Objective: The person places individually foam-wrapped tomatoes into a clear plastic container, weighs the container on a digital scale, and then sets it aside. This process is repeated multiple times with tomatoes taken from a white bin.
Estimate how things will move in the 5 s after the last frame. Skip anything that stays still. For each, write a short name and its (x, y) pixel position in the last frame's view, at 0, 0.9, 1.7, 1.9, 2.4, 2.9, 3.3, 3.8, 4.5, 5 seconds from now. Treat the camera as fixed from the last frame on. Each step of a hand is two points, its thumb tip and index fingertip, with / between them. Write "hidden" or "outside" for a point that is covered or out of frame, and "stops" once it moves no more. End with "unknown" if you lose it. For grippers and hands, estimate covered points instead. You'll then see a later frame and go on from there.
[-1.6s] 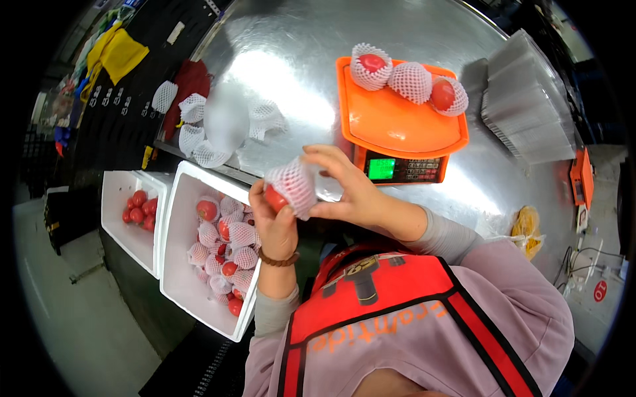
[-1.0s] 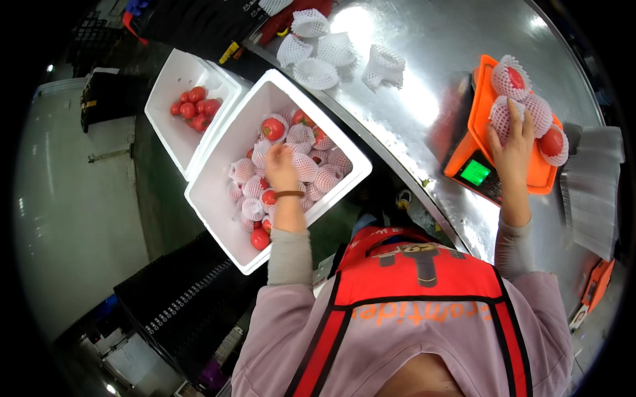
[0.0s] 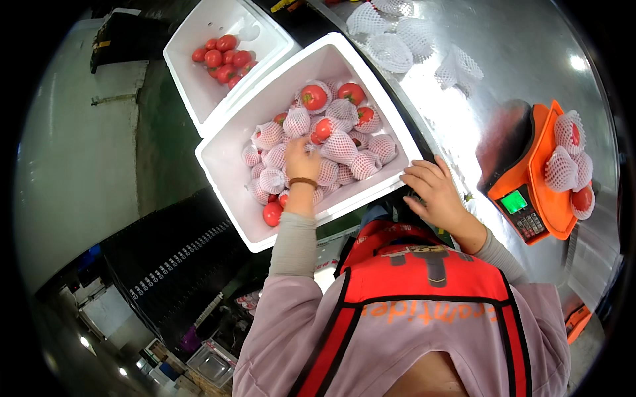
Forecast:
orange-red tomato: (298, 159) (320, 168) (437, 163) (440, 168) (446, 176) (434, 178) (249, 88) (210, 71) stops
white foam net sleeve: hidden (304, 168) (452, 177) (457, 180) (490, 198) (492, 202) (461, 78) (434, 35) stops
left hand: (318, 153)/(308, 144) (289, 173)/(324, 154) (455, 178)/(461, 153) (466, 188)/(463, 158) (458, 177)/(486, 173) (433, 185)/(465, 168) (224, 86)/(246, 80) (251, 138)/(253, 142) (274, 194)/(261, 182) (278, 179)/(257, 163)
right hand: (414, 196)/(410, 177) (403, 193)/(400, 160) (486, 175)/(475, 164) (482, 181)/(482, 169) (511, 198)/(507, 193) (525, 193)/(518, 190) (479, 78)/(471, 77) (427, 72)/(432, 49) (429, 141)/(433, 117) (428, 159)/(429, 138)

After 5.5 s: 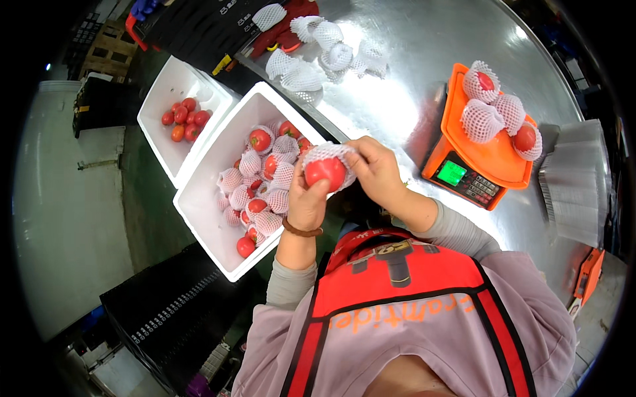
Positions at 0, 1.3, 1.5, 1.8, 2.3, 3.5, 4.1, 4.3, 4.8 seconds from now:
tomato in white foam net: (327, 169) (505, 150) (509, 153) stops
large red tomato: (245, 246) (245, 246) (245, 246) (249, 234) (260, 198) (314, 169) (279, 139) (279, 133) (260, 141)
crumpled white foam net: (372, 59) (372, 59) (372, 59) (372, 59) (372, 59) (372, 59) (371, 68) (385, 64) (397, 71)
left hand: (322, 182)/(319, 150) (320, 177)/(314, 166) (244, 212)/(240, 213) (256, 249)/(248, 242) (249, 206)/(253, 179) (305, 177)/(310, 156) (260, 137)/(292, 128) (261, 131)/(293, 122) (248, 141)/(275, 129)
right hand: (347, 153)/(341, 148) (495, 157)/(510, 137) (510, 160)/(527, 145) (446, 164)/(451, 142) (373, 184)/(366, 167) (329, 177)/(324, 158) (366, 70)/(370, 69) (368, 72)/(375, 58) (270, 155)/(261, 142)

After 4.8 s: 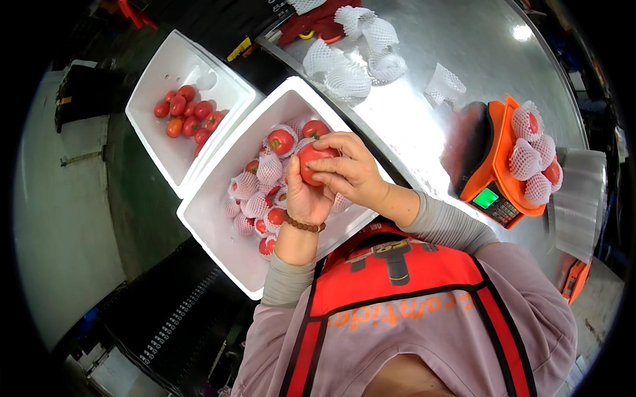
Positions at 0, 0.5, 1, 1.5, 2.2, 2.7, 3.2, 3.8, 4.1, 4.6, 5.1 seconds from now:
large red tomato: (317, 164) (301, 167) (301, 165) (254, 143) (344, 151) (327, 144) (342, 127) (406, 141) (470, 168) (530, 191) (527, 194)
white foam net sleeve: (348, 81) (348, 81) (348, 81) (348, 81) (348, 81) (348, 81) (343, 99) (408, 128) (469, 164) (532, 191) (530, 196)
left hand: (288, 155)/(320, 141) (292, 171)/(305, 147) (308, 169)/(288, 149) (223, 149)/(257, 129) (321, 154)/(341, 137) (316, 152)/(327, 130) (351, 130)/(324, 95) (398, 139)/(376, 121) (449, 170)/(429, 140) (514, 195)/(533, 172) (486, 168)/(486, 131)
right hand: (321, 176)/(314, 162) (313, 174)/(320, 161) (319, 167)/(324, 159) (381, 166)/(375, 159) (359, 115)/(362, 111) (365, 80)/(370, 70) (361, 107)/(359, 95) (431, 149)/(439, 146) (468, 205)/(480, 204) (528, 227)/(528, 226) (593, 251)/(598, 252)

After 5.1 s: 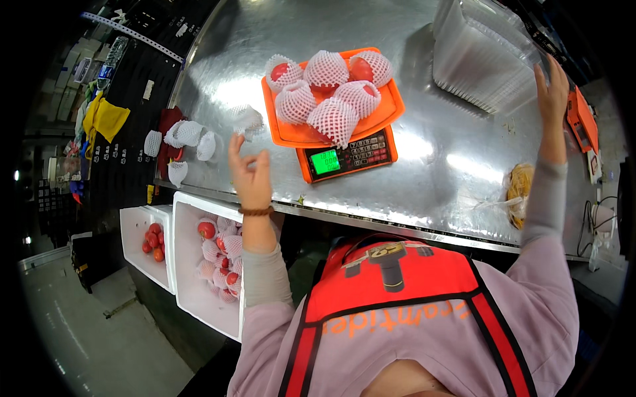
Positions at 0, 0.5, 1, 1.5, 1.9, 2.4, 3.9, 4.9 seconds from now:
clear plastic clamshell container: hidden (488, 38) (483, 32) (533, 122) (458, 128) hidden (428, 158) (428, 158)
red tomato: hidden hidden hidden (235, 281) (235, 281) (233, 279) (258, 211) (240, 215)
white foam net sleeve: hidden hidden hidden (238, 283) (238, 283) (236, 281) (261, 207) (267, 213)
left hand: (268, 153)/(239, 135) (278, 201)/(263, 192) (284, 212)/(273, 204) (288, 231)/(281, 225) (217, 286)/(214, 286) (240, 272)/(232, 280) (287, 218)/(246, 202) (244, 224)/(257, 196)
right hand: (534, 67)/(542, 61) (517, 59)/(516, 62) (510, 53)/(512, 60) (525, 84)/(526, 77) (465, 196)/(462, 191) (391, 160)/(392, 151) (274, 198)/(272, 188) (264, 219)/(260, 199)

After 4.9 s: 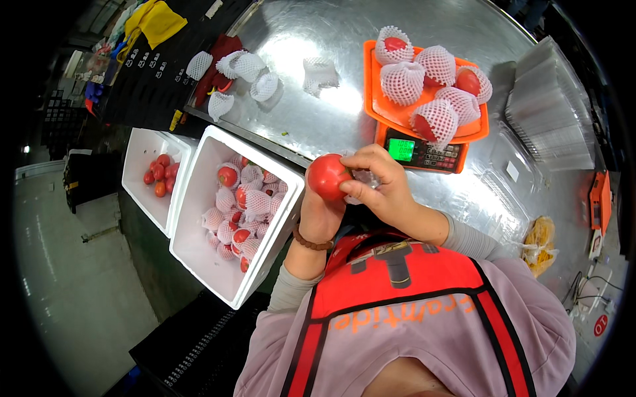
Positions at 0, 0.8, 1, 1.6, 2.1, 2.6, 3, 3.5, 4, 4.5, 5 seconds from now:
red tomato: (329, 177) (319, 179) (316, 178) (306, 171) (329, 178) (345, 162) (341, 167) (292, 175) (353, 190) (363, 165) (407, 185)
white foam net sleeve: (360, 185) (344, 187) (340, 188) (339, 183) (353, 203) (326, 171) (322, 184) (321, 185) (346, 166) (369, 157) (407, 179)
left hand: (315, 186)/(330, 160) (326, 201)/(318, 156) (321, 199)/(316, 160) (277, 175)/(313, 157) (300, 175)/(333, 161) (343, 181)/(321, 148) (352, 195)/(326, 151) (272, 181)/(291, 154) (350, 214)/(340, 169) (362, 174)/(339, 144) (380, 171)/(382, 169)
right hand: (345, 188)/(348, 165) (344, 179)/(339, 163) (341, 177)/(340, 171) (332, 194)/(333, 173) (345, 160)/(349, 155) (355, 168)/(342, 149) (353, 160)/(336, 159) (333, 172)/(331, 173) (352, 185)/(351, 176) (378, 185)/(380, 175) (397, 209)/(411, 169)

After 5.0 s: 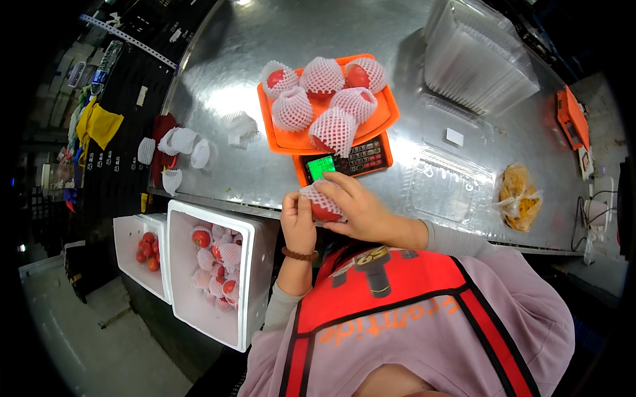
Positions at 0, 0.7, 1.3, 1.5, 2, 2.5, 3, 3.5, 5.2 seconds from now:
large red tomato: (333, 131) (331, 131) (234, 196) (237, 189) (237, 172) (327, 127) stops
white foam net sleeve: (335, 130) (332, 130) (234, 196) (237, 189) (237, 172) (327, 127) stops
red tomato: (324, 201) (390, 129) (384, 106) (384, 106) (384, 106) (384, 104) (381, 106) (382, 105) (367, 71)
white foam net sleeve: (322, 197) (390, 127) (384, 108) (384, 108) (384, 108) (383, 105) (381, 106) (382, 105) (367, 74)
tomato in white foam net: (364, 76) (364, 76) (364, 76) (364, 76) (364, 76) (364, 76) (364, 76) (364, 76) (197, 183)
left hand: (302, 197)/(306, 193) (344, 149)/(323, 117) (244, 194)/(220, 192) (250, 187)/(222, 187) (252, 170)/(220, 171) (333, 148)/(309, 117) (302, 134)/(273, 114) (289, 81)/(282, 54) (204, 185)/(195, 172)
right hand: (328, 226)/(320, 187) (382, 143)/(402, 114) (419, 134)/(436, 106) (440, 146)/(453, 123) (426, 152)/(434, 128) (377, 126)/(386, 91) (372, 124)/(384, 93) (373, 124)/(385, 93) (450, 95)/(463, 71)

